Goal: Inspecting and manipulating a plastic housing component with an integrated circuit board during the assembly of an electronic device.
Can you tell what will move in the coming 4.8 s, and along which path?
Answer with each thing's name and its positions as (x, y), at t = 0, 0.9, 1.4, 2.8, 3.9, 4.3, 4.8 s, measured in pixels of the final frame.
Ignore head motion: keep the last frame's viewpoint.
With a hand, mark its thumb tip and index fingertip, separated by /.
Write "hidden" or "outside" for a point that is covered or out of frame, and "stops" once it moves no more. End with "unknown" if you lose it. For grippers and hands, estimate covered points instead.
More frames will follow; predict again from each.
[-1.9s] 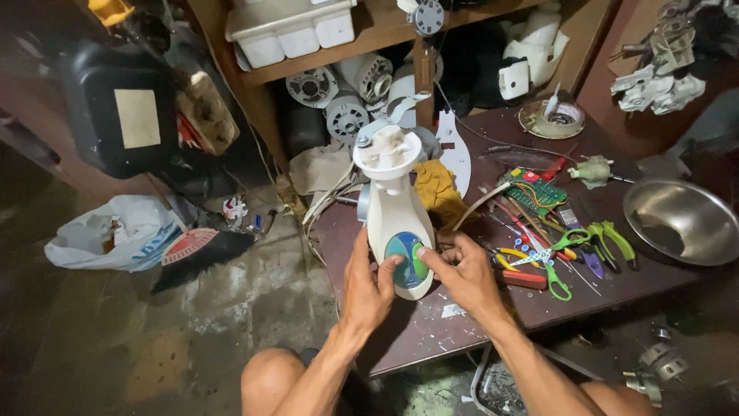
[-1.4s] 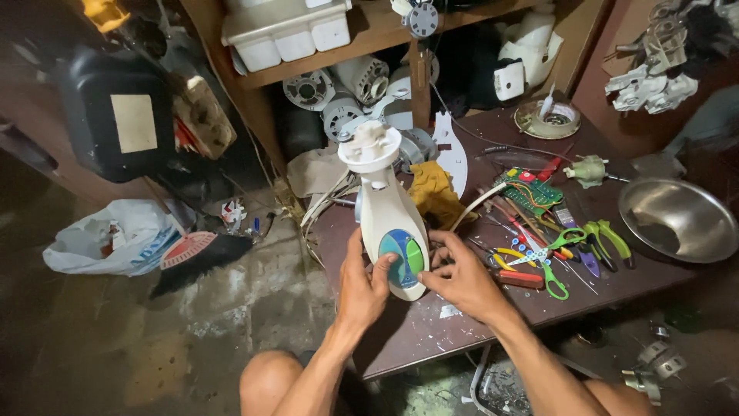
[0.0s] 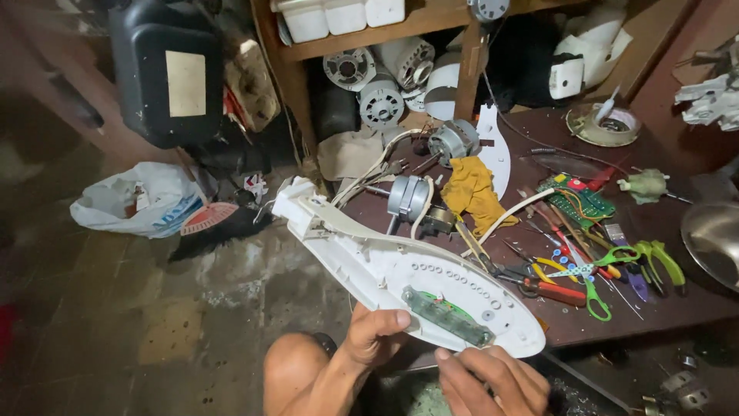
white plastic fan housing with green circuit board: (406, 277) (418, 288) (414, 290) (410, 309) (410, 305) (416, 294) (414, 292)
left hand: (405, 317)/(427, 275) (439, 331)/(444, 301) (438, 332)/(448, 303) (432, 348)/(431, 303) (416, 316)/(429, 302) (414, 303)/(420, 276) (411, 302)/(418, 274)
right hand: (446, 355)/(438, 355) (478, 336)/(505, 304) (484, 334)/(498, 314) (484, 364)/(510, 356) (484, 354)/(503, 350) (480, 342)/(500, 335) (482, 339)/(499, 334)

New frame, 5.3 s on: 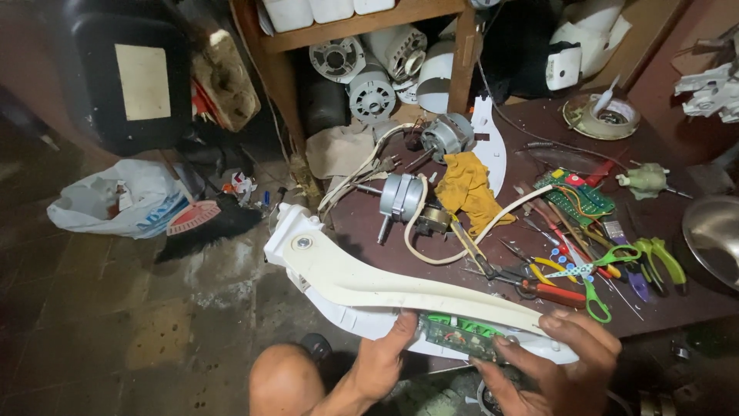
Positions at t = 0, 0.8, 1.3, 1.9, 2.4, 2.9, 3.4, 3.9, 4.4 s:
white plastic fan housing with green circuit board: (406, 299) (409, 298) (413, 298) (414, 296) (418, 297) (424, 294) (423, 291) (416, 289) (417, 289)
left hand: (407, 312)/(415, 281) (411, 312)/(420, 277) (412, 313)/(420, 279) (414, 309)/(424, 272) (416, 305)/(427, 273) (420, 297)/(425, 272) (418, 294)/(419, 266) stops
right hand: (477, 350)/(498, 341) (477, 356)/(516, 350) (516, 346)/(511, 322) (517, 345)/(519, 343) (517, 340)/(517, 334) (514, 326)/(515, 311) (511, 321)/(505, 302) (503, 320)/(494, 311) (506, 320)/(499, 306)

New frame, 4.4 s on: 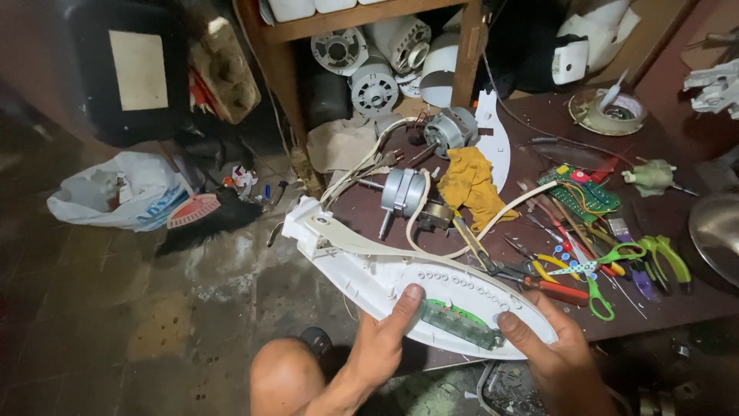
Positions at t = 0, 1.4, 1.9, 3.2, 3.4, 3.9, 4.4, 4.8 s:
white plastic fan housing with green circuit board: (416, 284) (416, 279) (407, 270) (404, 276) (401, 275) (399, 276) (406, 278) (408, 280)
left hand: (414, 290)/(418, 261) (416, 287)/(412, 258) (408, 284)/(404, 256) (412, 288)/(415, 279) (410, 291)/(414, 277) (408, 293)/(417, 278) (413, 294)/(422, 278) (409, 289)/(416, 280)
right hand: (504, 316)/(498, 302) (502, 316)/(496, 296) (494, 319)/(491, 298) (494, 316)/(488, 295) (495, 319)/(491, 303) (498, 326)/(493, 309) (504, 330)/(501, 323) (502, 330)/(504, 334)

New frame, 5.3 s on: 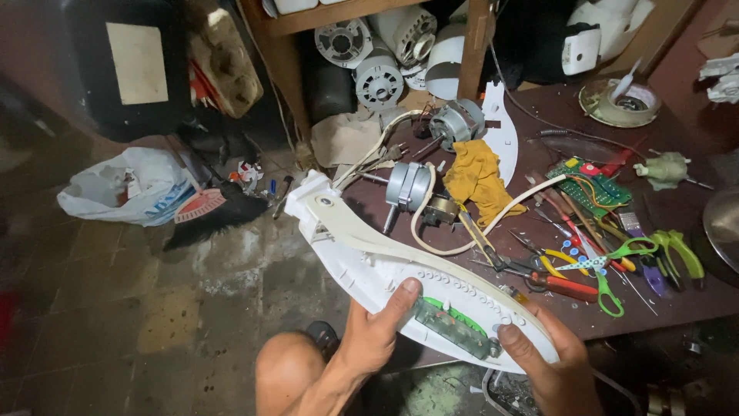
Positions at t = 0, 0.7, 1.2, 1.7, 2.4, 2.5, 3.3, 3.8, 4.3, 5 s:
left hand: (412, 284)/(415, 273) (419, 280)/(413, 254) (413, 278)/(411, 253) (411, 279)/(422, 268) (409, 281)/(422, 270) (410, 282)/(423, 274) (407, 285)/(413, 261) (405, 281)/(418, 269) (407, 285)/(414, 262) (409, 291)/(421, 276)
right hand: (508, 328)/(506, 322) (504, 316)/(499, 296) (495, 313)/(483, 296) (490, 312)/(478, 293) (489, 315)/(481, 296) (487, 315)/(478, 296) (499, 322)/(503, 301) (491, 321)/(488, 308) (499, 323)/(493, 307) (502, 333)/(502, 324)

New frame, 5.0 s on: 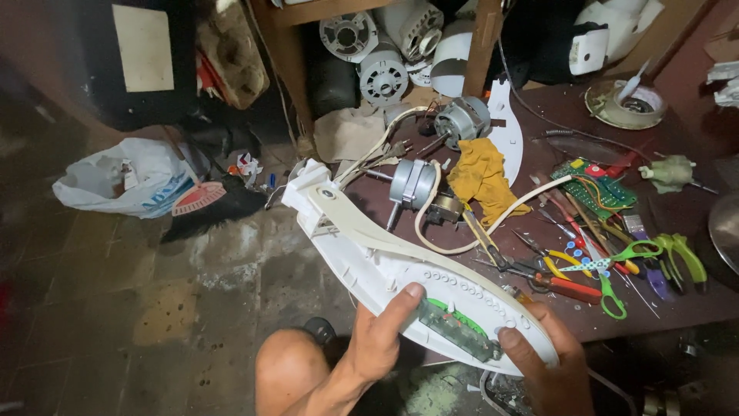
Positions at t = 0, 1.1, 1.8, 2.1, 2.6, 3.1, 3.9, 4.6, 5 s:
left hand: (416, 289)/(428, 274) (422, 290)/(429, 261) (421, 285)/(428, 256) (417, 280)/(422, 257) (418, 280)/(419, 251) (415, 279)/(418, 251) (420, 280)/(422, 256) (416, 280)/(424, 260) (417, 281)/(416, 279)
right hand: (506, 333)/(506, 324) (514, 326)/(512, 310) (510, 326)/(510, 309) (507, 324)/(504, 310) (504, 322)/(500, 309) (502, 322)/(502, 304) (505, 320)/(497, 306) (505, 323)/(498, 310) (503, 327)/(495, 313)

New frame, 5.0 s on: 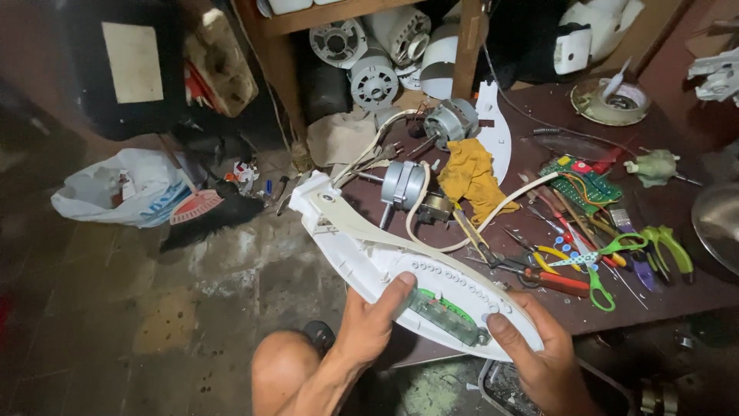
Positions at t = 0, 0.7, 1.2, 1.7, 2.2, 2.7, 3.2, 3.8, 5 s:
left hand: (408, 278)/(408, 276) (406, 276)/(411, 272) (410, 281)/(412, 253) (411, 280)/(416, 262) (410, 281)/(414, 259) (410, 279)/(413, 265) (411, 280)/(413, 265) (411, 280)/(414, 273) (409, 275)/(414, 275)
right hand: (494, 321)/(487, 308) (494, 320)/(487, 308) (498, 320)/(492, 302) (496, 320)/(489, 302) (501, 322)/(491, 301) (497, 331)/(480, 309) (500, 316)/(492, 300) (502, 316)/(492, 302) (497, 311)/(488, 289)

